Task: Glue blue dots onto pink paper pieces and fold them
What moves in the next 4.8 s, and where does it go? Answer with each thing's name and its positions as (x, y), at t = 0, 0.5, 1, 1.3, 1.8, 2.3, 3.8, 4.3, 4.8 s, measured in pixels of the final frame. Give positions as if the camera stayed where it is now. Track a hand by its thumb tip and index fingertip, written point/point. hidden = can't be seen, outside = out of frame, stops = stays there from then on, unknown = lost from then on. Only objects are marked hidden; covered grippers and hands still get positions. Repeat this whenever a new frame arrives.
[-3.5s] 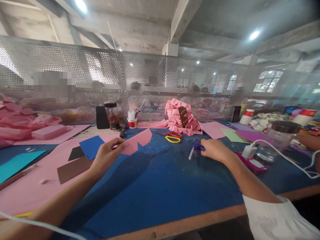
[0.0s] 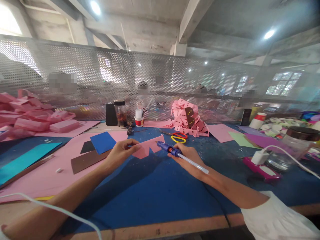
notched pink paper piece: (149, 147) (149, 146) (148, 147) (146, 144) (142, 140) (141, 140) (142, 141) (148, 146) (152, 151)
blue hot glue gun: (171, 150) (171, 150) (171, 150) (173, 147) (179, 144) (185, 152) (184, 154) (184, 144) (182, 143)
left hand: (141, 145)/(141, 148) (142, 146)/(141, 149) (142, 146)/(141, 149) (140, 144)/(140, 147) (136, 141)/(135, 143) (136, 141)/(134, 143) (136, 142)/(136, 144) (142, 146)/(141, 149) (145, 150)/(145, 153)
right hand: (171, 154)/(174, 152) (172, 154)/(174, 152) (172, 154)/(173, 153) (170, 153)/(172, 150) (179, 154)/(178, 152) (189, 162)/(187, 161) (188, 164)/(188, 163) (184, 155)/(184, 155) (181, 153)/(181, 155)

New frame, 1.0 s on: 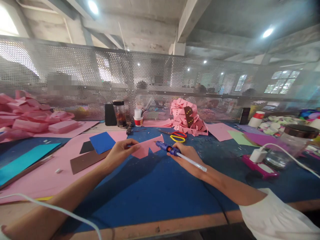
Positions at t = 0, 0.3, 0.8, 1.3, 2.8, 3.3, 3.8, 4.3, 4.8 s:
notched pink paper piece: (147, 147) (145, 143) (141, 140) (141, 140) (142, 141) (148, 146) (151, 151) stops
blue hot glue gun: (170, 149) (173, 146) (178, 143) (184, 151) (184, 153) (183, 143) (181, 142) (180, 144) (179, 145)
left hand: (141, 145)/(141, 148) (139, 144)/(139, 146) (135, 140)/(134, 143) (135, 141)/(134, 143) (135, 142)/(135, 144) (141, 145)/(140, 149) (144, 149)/(144, 152) stops
right hand: (171, 153)/(173, 152) (169, 152)/(172, 149) (178, 153)/(177, 151) (188, 161)/(186, 160) (187, 163)/(188, 161) (183, 154)/(183, 154) (180, 152)/(180, 154) stops

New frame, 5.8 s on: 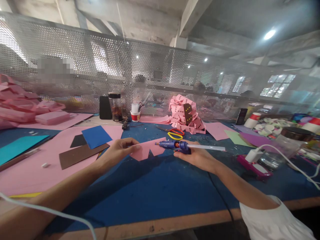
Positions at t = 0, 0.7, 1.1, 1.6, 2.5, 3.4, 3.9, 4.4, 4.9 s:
right hand: (176, 153)/(175, 150) (176, 154)/(176, 151) (176, 152)/(175, 148) (176, 154)/(177, 151) (176, 154)/(179, 153) stops

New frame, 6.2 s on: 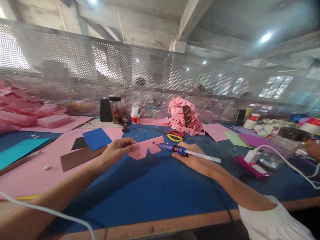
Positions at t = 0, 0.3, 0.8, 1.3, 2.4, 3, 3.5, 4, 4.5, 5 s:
notched pink paper piece: (146, 147) (146, 146) (146, 147) (145, 146) (138, 138) (138, 139) (138, 139) (143, 143) (145, 147) (145, 147)
blue hot glue gun: (174, 149) (174, 148) (174, 148) (175, 146) (177, 150) (178, 156) (178, 155) (178, 148) (175, 150) (174, 155)
small blue dot: (154, 142) (153, 142) (153, 142) (152, 141) (144, 133) (144, 134) (144, 134) (149, 139) (153, 142) (152, 143)
left hand: (140, 145)/(139, 148) (140, 145)/(139, 149) (140, 145)/(139, 149) (138, 145)/(138, 148) (131, 140)/(132, 140) (131, 140)/(132, 140) (131, 141)/(132, 141) (137, 143)/(135, 146) (139, 146)/(138, 149) (139, 145)/(139, 148)
right hand: (175, 155)/(181, 155) (176, 155)/(181, 155) (175, 154)/(180, 155) (174, 153)/(174, 151) (177, 159)/(177, 158) (181, 165)/(179, 162) (181, 165)/(179, 161) (177, 155)/(176, 152) (176, 156)/(176, 151) (181, 156)/(176, 151)

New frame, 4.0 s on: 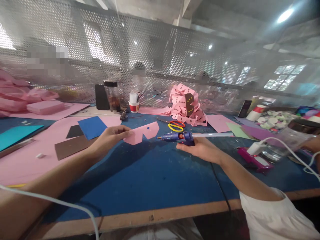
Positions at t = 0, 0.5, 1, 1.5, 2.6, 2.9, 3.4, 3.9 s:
notched pink paper piece: (142, 133) (144, 136) (144, 137) (144, 138) (145, 139) (145, 139) (144, 139) (143, 136)
blue hot glue gun: (179, 138) (176, 140) (175, 146) (173, 150) (173, 151) (173, 150) (172, 150) (175, 145)
small blue dot: (148, 128) (152, 132) (151, 132) (152, 134) (153, 135) (153, 135) (152, 134) (150, 131)

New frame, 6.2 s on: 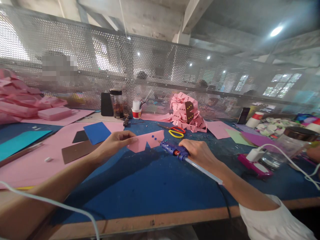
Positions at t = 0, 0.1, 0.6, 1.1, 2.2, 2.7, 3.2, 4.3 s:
notched pink paper piece: (146, 141) (145, 141) (145, 140) (145, 140) (144, 137) (134, 128) (135, 128) (136, 129)
blue hot glue gun: (175, 150) (175, 150) (175, 150) (175, 150) (178, 143) (176, 145) (174, 151) (172, 153)
small blue dot: (153, 136) (152, 136) (153, 136) (153, 136) (150, 132) (140, 121) (141, 122) (142, 124)
small blue dot: (155, 139) (155, 139) (155, 138) (155, 138) (153, 134) (142, 122) (144, 123) (145, 125)
left hand: (139, 139)/(138, 142) (139, 139)/(138, 142) (139, 139)/(138, 143) (139, 139)/(138, 142) (137, 137)/(136, 140) (128, 130)/(128, 132) (129, 131)/(129, 133) (130, 132)/(130, 135)
right hand: (181, 151)/(181, 149) (181, 151)/(182, 149) (180, 150)/(182, 149) (180, 151)/(183, 150) (175, 150)/(175, 147) (175, 152)/(175, 151) (173, 158)/(172, 154) (172, 160)/(173, 158)

